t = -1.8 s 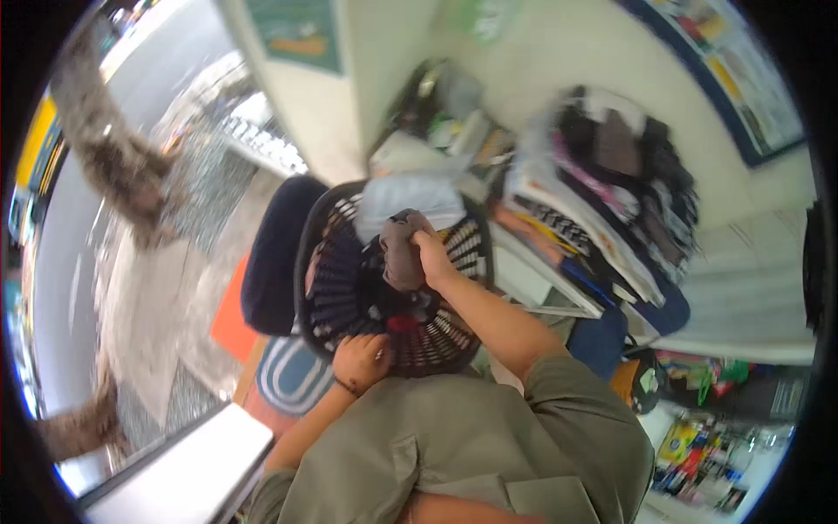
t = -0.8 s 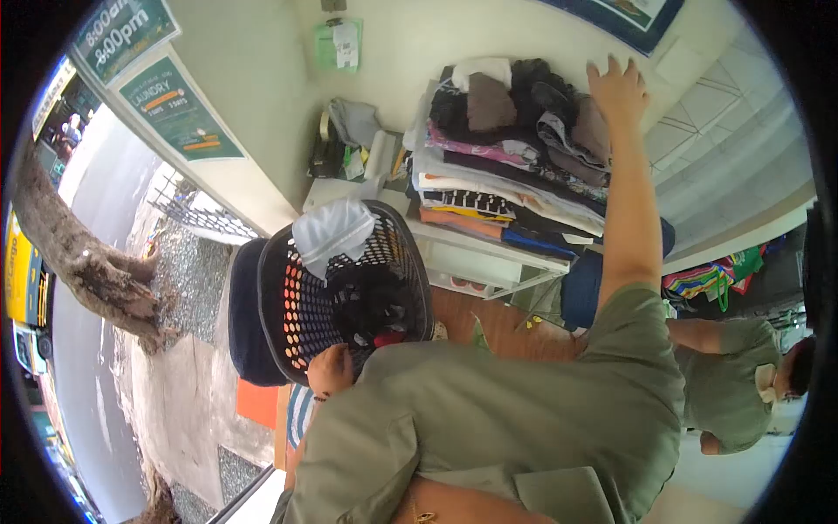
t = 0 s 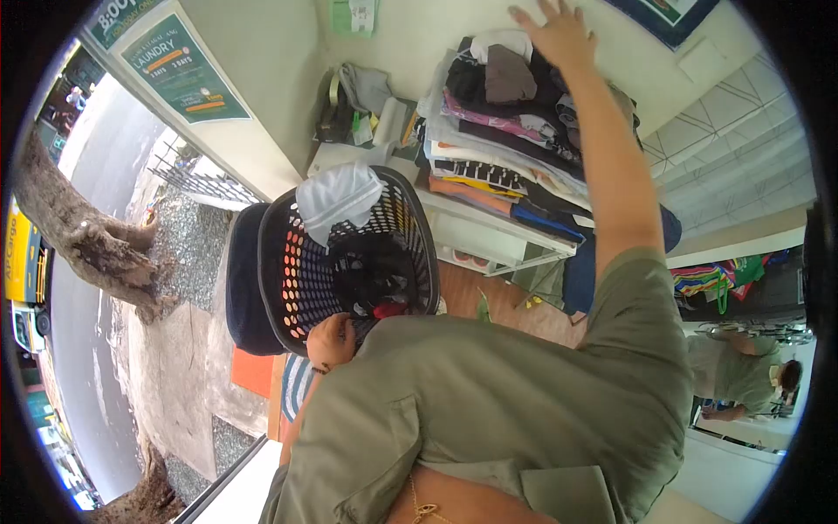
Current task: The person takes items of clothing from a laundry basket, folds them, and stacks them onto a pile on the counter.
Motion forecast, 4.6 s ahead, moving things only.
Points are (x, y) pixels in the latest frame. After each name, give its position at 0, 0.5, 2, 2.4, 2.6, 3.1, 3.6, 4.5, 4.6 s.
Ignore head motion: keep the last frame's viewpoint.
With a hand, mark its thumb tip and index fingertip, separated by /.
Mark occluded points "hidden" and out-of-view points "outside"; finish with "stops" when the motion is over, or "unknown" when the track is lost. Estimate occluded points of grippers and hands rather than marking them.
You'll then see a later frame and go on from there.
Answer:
black socks: hidden hidden (339, 286) (377, 298) (382, 302) (401, 277) (490, 78) (529, 54) (530, 50)
gray and black socks: hidden hidden (364, 305) (381, 268) (393, 273) (371, 293) (325, 300) stops
folded dark garment: hidden hidden hidden (331, 273) (330, 287) (346, 306) (361, 323) (361, 315) (363, 311)
left hand: (346, 323)/(346, 318) (345, 325)/(345, 319) (358, 313)/(305, 294) (310, 279)/(321, 275) (318, 279)/(316, 270) (381, 311)/(375, 282) (330, 305)/(330, 289) (327, 309)/(323, 292) (327, 310)/(324, 294)
right hand: (514, 24)/outside (354, 120)/(351, 87) (340, 273)/(334, 270) (384, 252)/(371, 249) (393, 260)/(376, 253) (366, 272)/(364, 261) (511, 53)/(507, 45) (530, 45)/(544, 29) (528, 59)/(545, 45)

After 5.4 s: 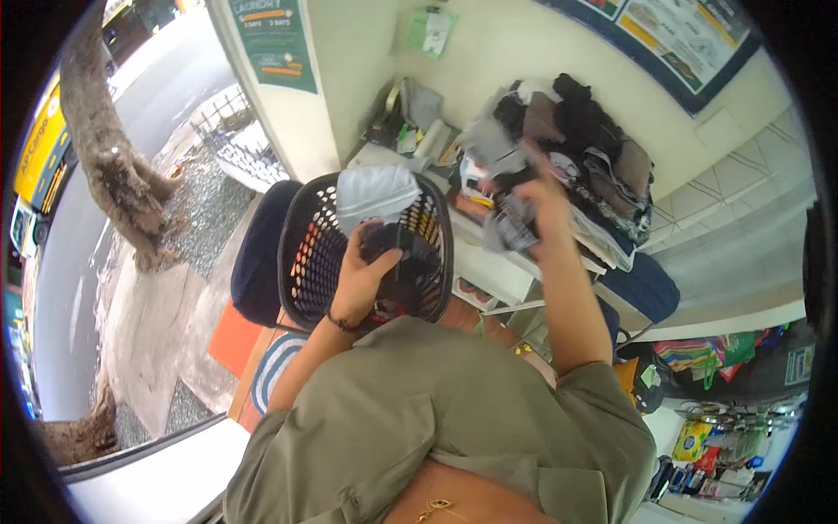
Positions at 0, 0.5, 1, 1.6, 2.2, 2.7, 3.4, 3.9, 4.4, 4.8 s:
gray and black socks: (501, 177) (605, 136) (614, 141) stops
folded dark garment: (397, 252) (397, 253) (534, 191) (633, 157) stops
folded red garment: hidden hidden hidden hidden hidden (393, 316) (393, 316) (393, 316) (406, 310) (398, 271)
left hand: (397, 253)/(385, 224) (394, 249)/(386, 224) (448, 230)/(452, 187) (387, 253)/(386, 235) (415, 227)/(415, 217) (359, 294)/(360, 280) (377, 275)/(375, 259) (384, 287)/(372, 280) (399, 305)/(396, 299) (395, 272)/(401, 263)
right hand: (521, 186)/(510, 153) (591, 121)/(615, 122) (519, 215)/(549, 160) (630, 150)/(644, 147) (548, 121)/(559, 93) (556, 108)/(560, 91) (577, 111)/(578, 99) (603, 136)/(593, 117) (574, 111)/(574, 97) (564, 104)/(582, 92)

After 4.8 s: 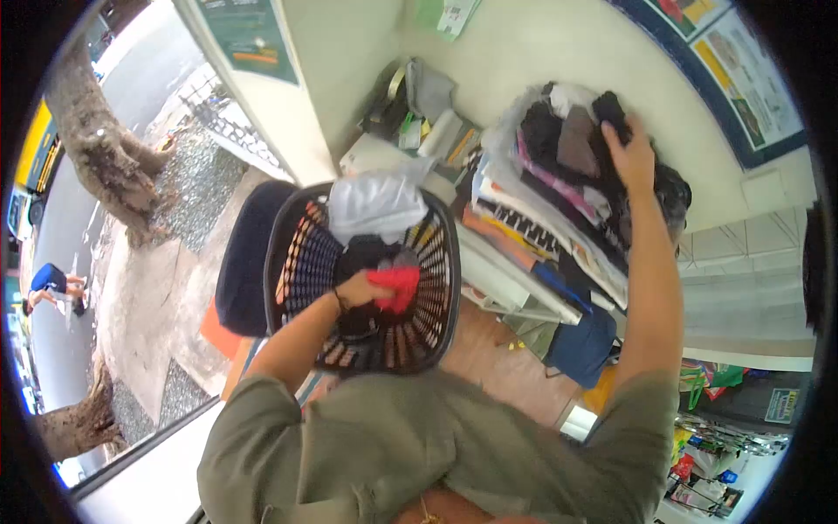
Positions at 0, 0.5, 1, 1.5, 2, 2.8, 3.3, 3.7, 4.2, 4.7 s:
folded red garment: (394, 287) (425, 301) (590, 129) (587, 123) stops
gray patterned socks: hidden hidden (397, 302) (439, 258) (675, 125) (640, 143) stops
rolled black socks: hidden hidden hidden (376, 363) (383, 355) (466, 297) (611, 285) (771, 287) (748, 330) (682, 228)
black socks with gray toes: hidden hidden hidden (404, 336) (390, 329) (429, 328) (426, 322) (471, 276) (670, 227) (687, 198)
left hand: (391, 294)/(397, 283) (421, 320)/(425, 311) (394, 324)/(401, 311) (404, 344)/(413, 286) (389, 351)/(397, 299) (390, 257)/(414, 232) (416, 326)/(452, 308) (463, 297)/(482, 242) (665, 285)/(705, 261) (686, 218)/(689, 196)
right hand: (609, 126)/(630, 113) (436, 315)/(438, 281) (561, 176)/(585, 137) (440, 261)/(435, 238) (702, 124)/(709, 107) (495, 287)/(483, 283) (642, 286)/(646, 268) (775, 312)/(779, 298) (751, 343)/(755, 342) (660, 252)/(667, 243)

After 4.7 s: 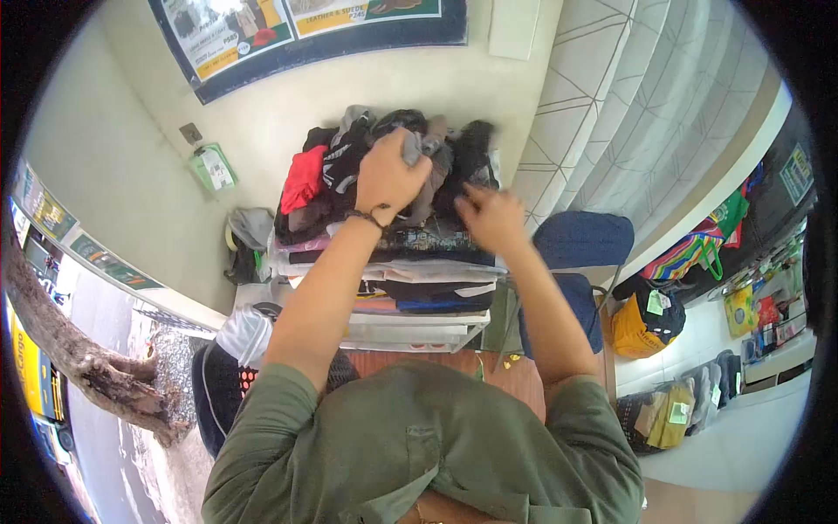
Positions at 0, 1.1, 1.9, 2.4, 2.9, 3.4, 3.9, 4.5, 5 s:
black socks with gray toes: (406, 141) (320, 203) (491, 177) (478, 144) (404, 60) hidden hidden hidden hidden
left hand: (424, 157)/(410, 137) (327, 195)/(300, 158) (252, 339)/(241, 316) (258, 373)/(256, 362) (271, 376)/(269, 365) (287, 389)/(287, 383) (321, 398)/(321, 358) (334, 379)/(335, 363) (299, 383)/(314, 365)
right hand: (459, 206)/(468, 187) (344, 267)/(363, 187) (482, 158)/(506, 138) (469, 164)/(476, 148) (377, 69)/(375, 35) (272, 270)/(266, 232) (313, 365)/(303, 336) (330, 358)/(316, 338) (310, 355)/(313, 330)

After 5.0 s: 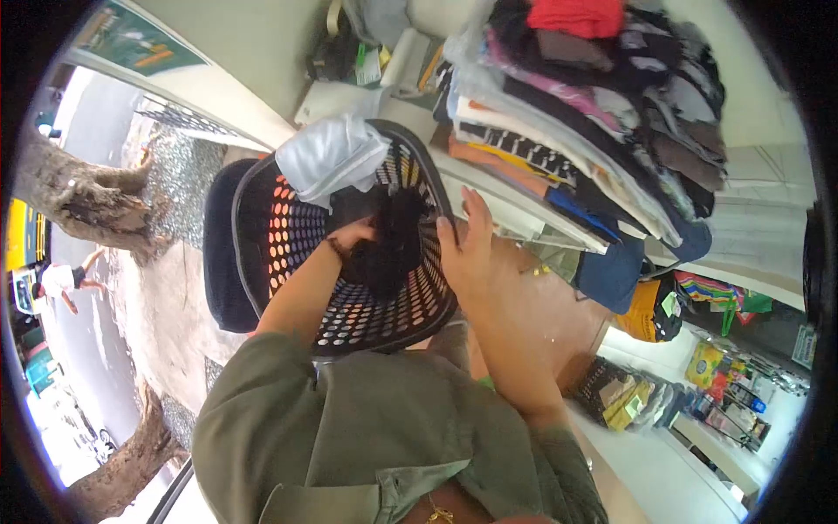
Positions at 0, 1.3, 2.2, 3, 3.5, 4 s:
black socks with gray patches: (386, 236) (775, 114) hidden hidden (680, 114) (680, 114)
plain black socks: (380, 259) (622, 228) hidden hidden (713, 89) (776, 161)
navy-black socks: (397, 216) (657, 130) hidden hidden hidden hidden
left hand: (383, 242)/(400, 217) (657, 216)/(649, 136) unknown

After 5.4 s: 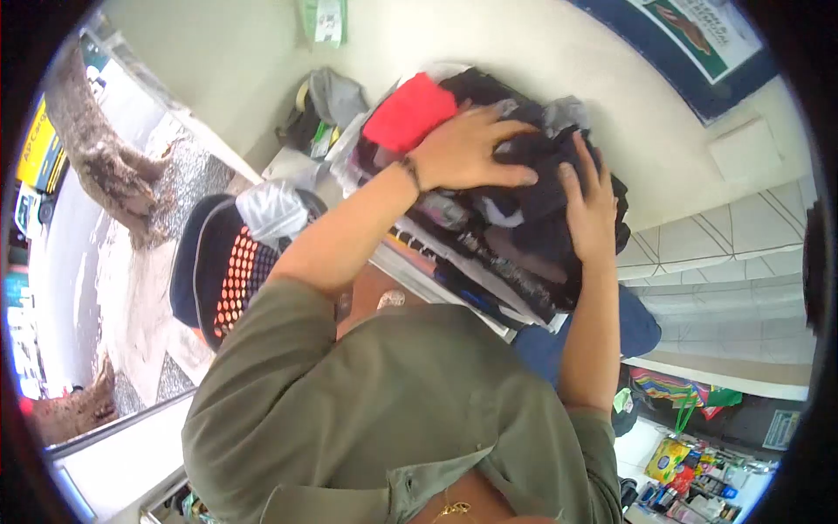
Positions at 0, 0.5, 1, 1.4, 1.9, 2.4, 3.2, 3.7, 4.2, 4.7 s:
white mesh laundry bag: (272, 211) (272, 211) (272, 208) (237, 212) (205, 283) (305, 289) stops
navy-black socks: (546, 170) (557, 136) stops
stack of folded dark clothes: (504, 266) (504, 266) (504, 266) (504, 266) (504, 266) (504, 266) (504, 266) (564, 281) (570, 245) (562, 228)
left hand: (525, 181)/(528, 129) (465, 125)/(449, 38) (292, 225)/(268, 213) (184, 220)/(192, 220) (180, 248)/(174, 248) (308, 145)/(301, 131) (539, 282)/(572, 234) (552, 293)/(616, 272) (568, 292)/(622, 272) (536, 262)/(530, 248)
right hand: (559, 167)/(579, 136) (626, 176)/(641, 141) (615, 247)/(622, 220) (618, 245)/(618, 220) (587, 215)/(588, 191) (650, 293)/(657, 280) (598, 311)/(588, 294) (618, 277)/(588, 250) (585, 242)/(569, 210) (613, 234)/(578, 194)

